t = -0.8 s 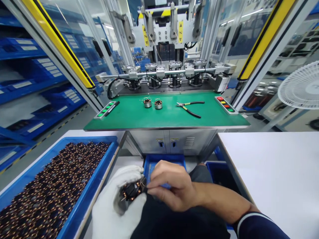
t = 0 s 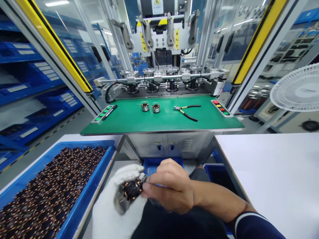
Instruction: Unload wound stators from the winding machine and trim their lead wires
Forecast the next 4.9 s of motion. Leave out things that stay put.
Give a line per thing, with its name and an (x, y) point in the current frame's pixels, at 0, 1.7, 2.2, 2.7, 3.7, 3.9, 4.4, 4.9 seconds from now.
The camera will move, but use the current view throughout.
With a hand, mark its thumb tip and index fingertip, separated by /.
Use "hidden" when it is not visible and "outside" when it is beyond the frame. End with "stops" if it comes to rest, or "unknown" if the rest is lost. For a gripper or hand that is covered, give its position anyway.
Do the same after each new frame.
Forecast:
copper-wound stator: (133, 189) (104, 210) (108, 202) (121, 204) (123, 191) (117, 186) (108, 174) (106, 183)
left hand: (145, 188)/(133, 174) (59, 228)/(85, 186) (71, 238)/(100, 187) (100, 198)/(131, 178) (132, 191)/(123, 173) (125, 191)/(108, 181) (113, 177)/(100, 163) (113, 188)/(98, 181)

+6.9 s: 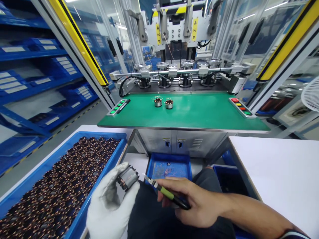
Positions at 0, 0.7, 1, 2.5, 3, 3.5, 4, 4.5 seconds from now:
copper-wound stator: (128, 178) (135, 181) (135, 180) hidden hidden hidden hidden hidden
copper-wound stator: (158, 102) (158, 102) (158, 102) (158, 102) (156, 101) (152, 140) (152, 152) (159, 173)
wire cutters with black and green handles: (164, 191) (161, 195) (161, 190) (188, 108) stops
left hand: (135, 181)/(122, 169) (138, 184)/(131, 172) (139, 185)/(132, 171) (114, 135)/(113, 129) (160, 104)/(157, 102) (152, 146)/(159, 140) (160, 158)/(152, 152) (166, 175)/(158, 164)
right hand: (179, 214)/(154, 181) (176, 220)/(150, 184) (176, 213)/(148, 187) (189, 112)/(190, 109) (188, 112)/(190, 108) (172, 152)/(164, 147) (170, 193)/(164, 185) (172, 179)/(176, 176)

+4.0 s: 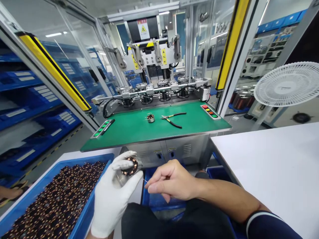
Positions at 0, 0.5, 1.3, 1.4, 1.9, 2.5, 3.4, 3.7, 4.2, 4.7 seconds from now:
copper-wound stator: (130, 166) (137, 183) (145, 193) (143, 192) (131, 192) (130, 199) (129, 202) (130, 202) (124, 201) (130, 192)
left hand: (139, 170)/(132, 166) (146, 185)/(136, 176) (150, 192)/(135, 173) (149, 193)/(135, 176) (141, 190)/(132, 178) (140, 194)/(136, 185) (138, 200)/(136, 189) (138, 197)/(133, 183) (135, 195)/(123, 184) (126, 199)/(137, 184)
right hand: (144, 197)/(144, 194) (147, 186)/(153, 182) (142, 188)/(144, 184) (145, 174)/(149, 177) (139, 192)/(146, 189) (141, 187)/(141, 188) (135, 214)/(127, 195) (131, 215)/(133, 210) (132, 199)/(135, 198) (137, 190)/(138, 193)

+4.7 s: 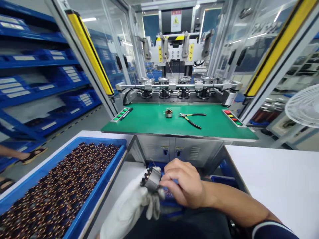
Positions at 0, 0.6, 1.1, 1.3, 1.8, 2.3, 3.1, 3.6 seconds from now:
copper-wound stator: (151, 179) (150, 191) (145, 207) (139, 175) (146, 199) (154, 184) (146, 176) (139, 175)
left hand: (147, 185)/(154, 173) (145, 197)/(158, 186) (145, 178)/(161, 172) (130, 201)/(130, 178) (144, 185)/(159, 171) (153, 193)/(153, 186) (147, 182)/(142, 170) (142, 183)/(135, 175)
right hand: (162, 179)/(162, 182) (159, 187)/(156, 191) (148, 198)/(148, 199) (155, 175)/(149, 180) (148, 189)/(147, 195) (144, 173)/(150, 176) (159, 184)/(163, 186) (184, 124)/(188, 114)

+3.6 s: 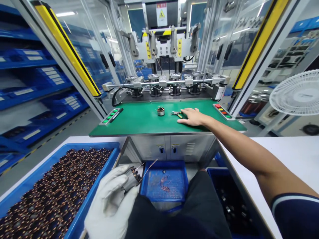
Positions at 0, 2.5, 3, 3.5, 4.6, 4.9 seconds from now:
copper-wound stator: (132, 179) (121, 218) outside hidden hidden hidden
copper-wound stator: (160, 111) (160, 111) (160, 111) (160, 111) (163, 134) (164, 147)
wire cutters with black and green handles: (180, 115) (172, 174) (180, 138) (185, 117) (182, 113) (182, 113)
left hand: (135, 186)/(127, 180) (126, 213)/(126, 201) outside outside unknown
right hand: (177, 121)/(180, 111) (181, 181)/(166, 166) unknown

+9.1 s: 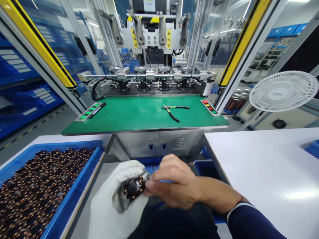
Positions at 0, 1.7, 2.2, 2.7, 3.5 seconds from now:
copper-wound stator: (135, 187) hidden hidden (148, 179) (127, 182)

